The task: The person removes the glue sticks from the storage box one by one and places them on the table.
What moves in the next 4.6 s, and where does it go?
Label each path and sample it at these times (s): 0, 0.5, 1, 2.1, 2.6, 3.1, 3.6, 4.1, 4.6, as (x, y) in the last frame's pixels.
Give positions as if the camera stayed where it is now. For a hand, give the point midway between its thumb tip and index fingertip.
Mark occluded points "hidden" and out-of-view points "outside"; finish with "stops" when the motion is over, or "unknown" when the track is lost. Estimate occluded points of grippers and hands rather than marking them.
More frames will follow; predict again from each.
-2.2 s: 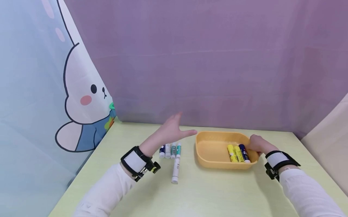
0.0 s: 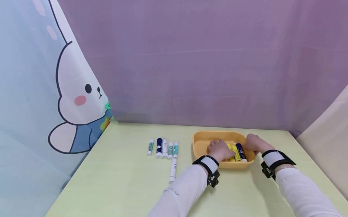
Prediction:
yellow glue stick: (230, 154) (230, 152) (230, 152) (220, 148) (207, 140) (190, 143) (171, 154) (166, 165) (167, 170)
left hand: (228, 148) (229, 151) (231, 153) (222, 149) (208, 141) (190, 143) (171, 153) (166, 165) (167, 169)

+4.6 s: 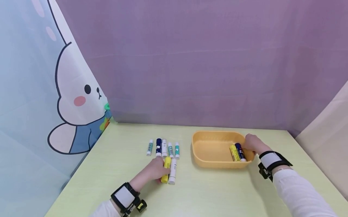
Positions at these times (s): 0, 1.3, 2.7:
left hand: (166, 169) (167, 169) (182, 143)

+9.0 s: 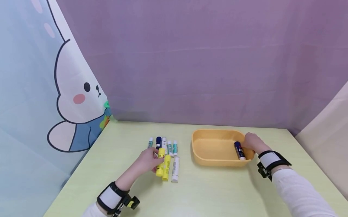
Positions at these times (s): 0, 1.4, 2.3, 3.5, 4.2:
yellow glue stick: (160, 162) (158, 168) (159, 169) (158, 174) (158, 174)
left hand: (161, 158) (159, 165) (160, 165) (167, 138) (201, 123)

